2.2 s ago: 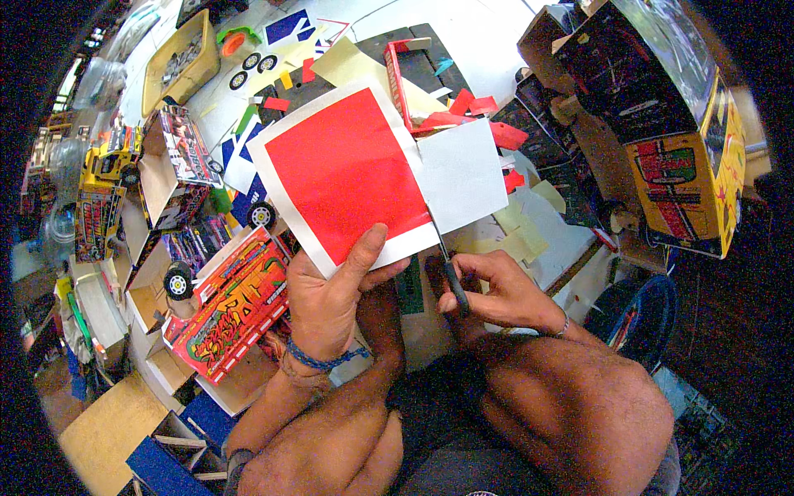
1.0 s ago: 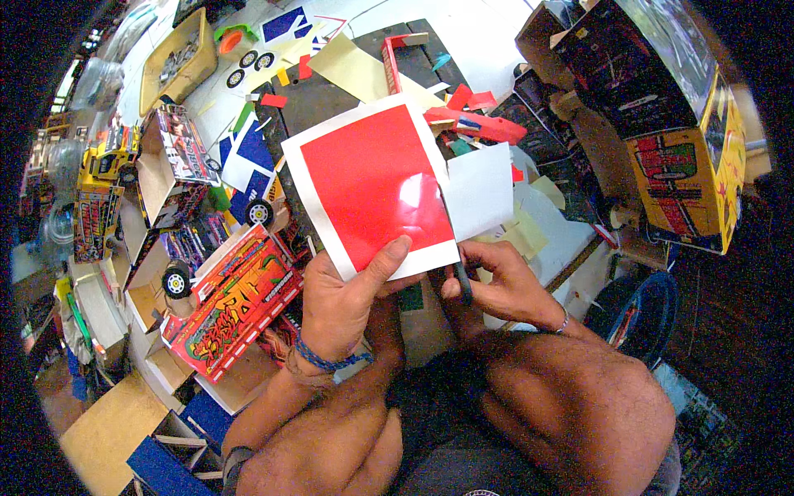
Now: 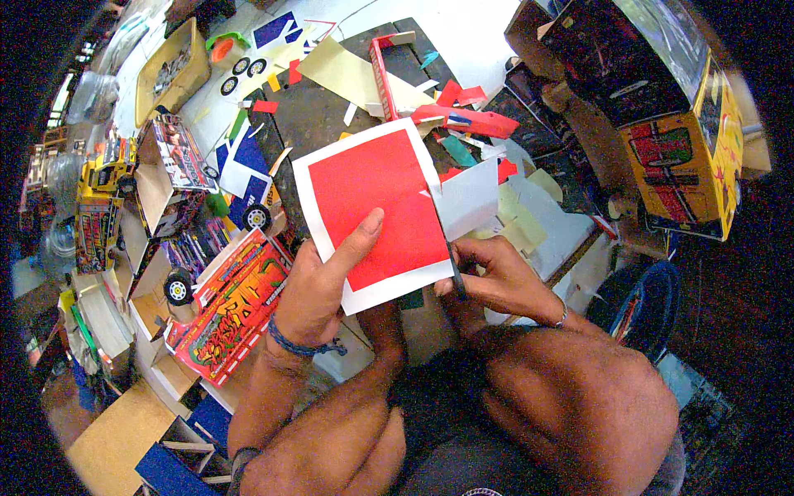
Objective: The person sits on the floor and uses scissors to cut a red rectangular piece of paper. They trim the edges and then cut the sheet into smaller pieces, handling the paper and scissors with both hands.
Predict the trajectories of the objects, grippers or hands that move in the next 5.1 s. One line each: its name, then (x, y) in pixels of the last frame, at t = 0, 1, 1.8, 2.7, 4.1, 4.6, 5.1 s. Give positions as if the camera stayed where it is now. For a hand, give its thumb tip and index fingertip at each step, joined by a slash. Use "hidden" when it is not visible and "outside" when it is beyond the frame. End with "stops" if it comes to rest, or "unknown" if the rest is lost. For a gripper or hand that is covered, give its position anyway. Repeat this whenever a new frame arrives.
red paper sheet: (376, 213) (380, 232) (385, 230) (403, 258) (353, 221) (318, 196) (329, 201)
black-handled scissors: (452, 254) (452, 255) (455, 252) (461, 242) (484, 173) (421, 242) (431, 244)
left hand: (374, 220)/(381, 209) (398, 229)/(379, 212) (404, 229)/(389, 212) (425, 258)/(417, 239) (427, 260)/(425, 234) (384, 216)/(386, 206) (396, 244)/(394, 222)
right hand: (435, 287)/(453, 276) (440, 282)/(448, 273) (442, 279)/(451, 267) (436, 276)/(448, 261) (439, 198)/(458, 175) (411, 312)/(406, 243) (414, 310)/(417, 256)

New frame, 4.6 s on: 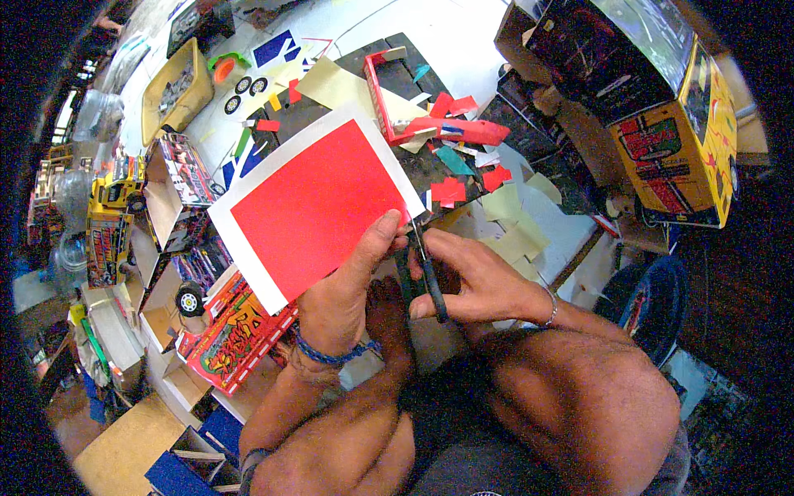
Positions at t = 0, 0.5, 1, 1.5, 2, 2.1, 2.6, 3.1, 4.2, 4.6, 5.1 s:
red paper sheet: (320, 208) (331, 213) (332, 214) (331, 213) (333, 214) (336, 212) (347, 220) (350, 218) (368, 224) (375, 227) (375, 224)
black-handled scissors: (421, 249) (430, 250) (430, 248) (429, 239) (430, 238) (430, 238) (439, 241) (442, 247) (453, 266) (457, 259) (456, 257)
left hand: (383, 225)/(385, 216) (395, 252)/(394, 231) (395, 238)/(397, 223) (399, 231)/(395, 222) (397, 226)/(390, 214) (387, 221)/(379, 205) (399, 230)/(391, 215) (403, 228)/(393, 212) (415, 238)/(402, 217) (416, 243)/(407, 224) (418, 247)/(406, 225)
right hand: (413, 316)/(407, 251) (415, 314)/(418, 263) (415, 311)/(426, 272) (415, 306)/(434, 278) (419, 300)/(437, 289) (418, 300)/(438, 288) (415, 294)/(414, 266) (418, 288)/(421, 270) (423, 269)/(428, 265) (428, 259)/(429, 258) (433, 252)/(436, 256)

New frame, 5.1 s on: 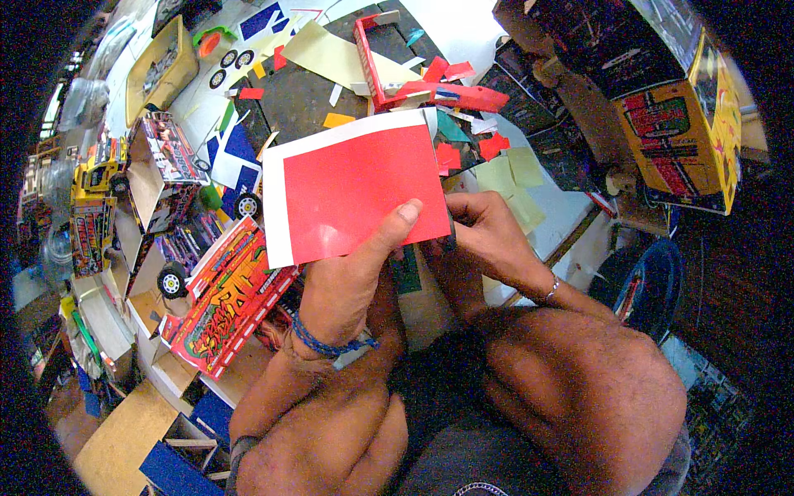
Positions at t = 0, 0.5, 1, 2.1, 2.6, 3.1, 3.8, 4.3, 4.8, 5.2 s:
red paper sheet: (363, 192) (319, 147) (299, 136) (324, 144) (321, 147) (318, 156) (321, 158) (332, 165) (336, 165) (339, 172)
black-handled scissors: (450, 229) (429, 190) (413, 211) (433, 215) (427, 211) (419, 219) (420, 219) (425, 219) stops
left hand: (410, 216)/(397, 193) (340, 187)/(348, 165) (317, 185)/(324, 164) (339, 197)/(354, 190) (333, 195)/(344, 186) (341, 177)/(340, 159) (365, 186)/(350, 166) (375, 196)/(359, 175) (381, 199)/(370, 180) (354, 185)/(358, 167)
right hand: (426, 223)/(429, 228) (411, 252)/(412, 234) (415, 283)/(414, 266) (422, 275)/(419, 258) (421, 274)/(426, 261) (409, 279)/(433, 263) (409, 278)/(422, 263) (410, 276)/(426, 266) (411, 272)/(428, 263) (411, 271)/(433, 264)

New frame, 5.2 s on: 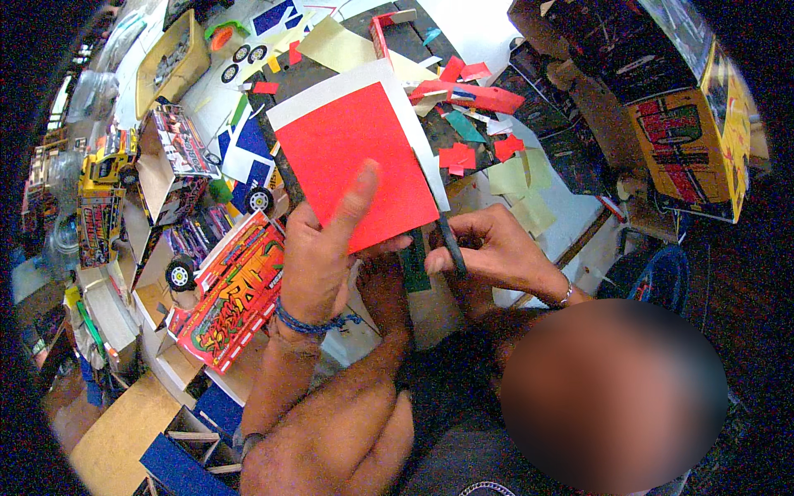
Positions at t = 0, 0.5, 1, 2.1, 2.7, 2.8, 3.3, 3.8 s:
red paper sheet: (356, 167) (362, 187) (364, 188) (375, 200) (377, 201) (379, 202) (378, 215) (389, 226)
black-handled scissors: (443, 219) (449, 232) (451, 232) (459, 247) (461, 253) (461, 257) (452, 232) (458, 237)
left hand: (372, 181)/(374, 163) (381, 183)/(374, 172) (384, 185)/(378, 172) (395, 195)/(391, 180) (402, 197)/(396, 183) (402, 196)/(397, 182) (384, 176)/(380, 164) (399, 187)/(396, 178)
right hand: (424, 269)/(445, 262) (425, 273)/(430, 263) (426, 270)/(430, 259) (428, 255)/(437, 255) (432, 243)/(440, 251) (433, 243)/(437, 249) (436, 252)/(448, 260) (434, 247)/(437, 250)

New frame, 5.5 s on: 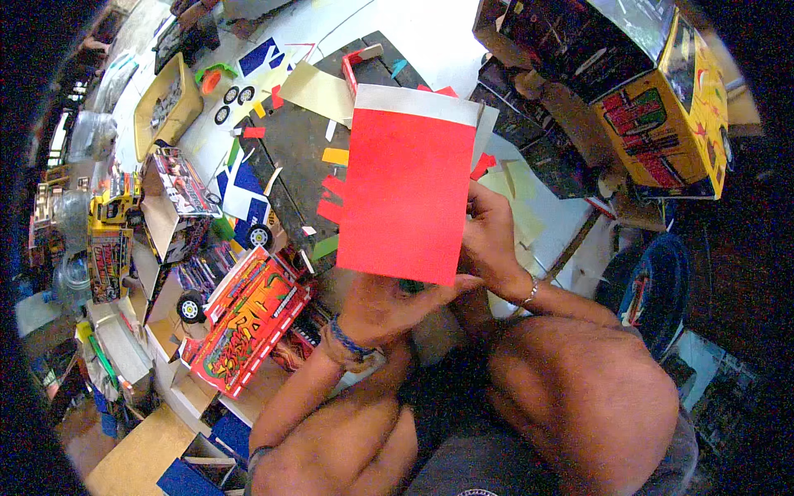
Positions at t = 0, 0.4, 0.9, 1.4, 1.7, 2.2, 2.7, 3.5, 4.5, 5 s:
red paper sheet: (406, 195) (341, 211) (299, 199) (311, 200) (313, 200) (314, 198) (312, 197) (336, 208) (341, 203) (356, 214)
black-handled scissors: hidden (439, 211) (404, 233) (417, 234) (420, 234) (419, 228) (421, 227) (427, 230) (431, 236) (448, 246)
left hand: (458, 286)/(428, 225) (417, 230)/(419, 221) (382, 219)/(369, 204) (384, 216)/(374, 210) (385, 214)/(379, 212) (384, 210)/(376, 202) (383, 211)/(375, 202) (388, 217)/(380, 209) (368, 215)/(356, 193) (389, 220)/(378, 208)
right hand: (430, 204)/(427, 189) (413, 238)/(426, 209) (400, 301)/(411, 266) (402, 295)/(420, 266) (403, 296)/(422, 265) (404, 291)/(420, 267) (407, 283)/(421, 269) (405, 280)/(402, 251) (407, 270)/(413, 257) (409, 264)/(415, 243)

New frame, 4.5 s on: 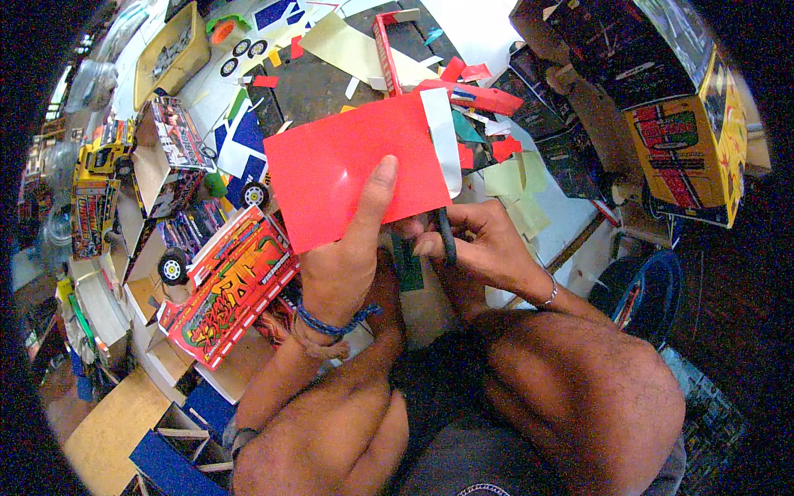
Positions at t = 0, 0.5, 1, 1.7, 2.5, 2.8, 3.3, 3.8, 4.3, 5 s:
red paper sheet: (356, 169) (374, 181) (377, 180) (375, 180) (375, 183) (378, 184) stops
black-handled scissors: (444, 217) (462, 230) (459, 232) (456, 233) (459, 229) (462, 232) (468, 230) stops
left hand: (386, 184)/(374, 160) (411, 193)/(398, 178) (413, 191)/(397, 177) (412, 189)/(399, 185) (411, 201)/(395, 179) (413, 200)/(398, 181) (416, 193)/(406, 184) (421, 192)/(414, 191) (418, 194)/(408, 189) (418, 191)/(407, 186)
right hand: (416, 250)/(421, 237) (421, 243)/(425, 222) (423, 241)/(423, 223) (426, 233)/(428, 226) (425, 241)/(431, 223) (425, 236)/(432, 219) (433, 231)/(435, 215) (437, 224)/(437, 211) (433, 232)/(434, 212) (432, 230)/(438, 214)

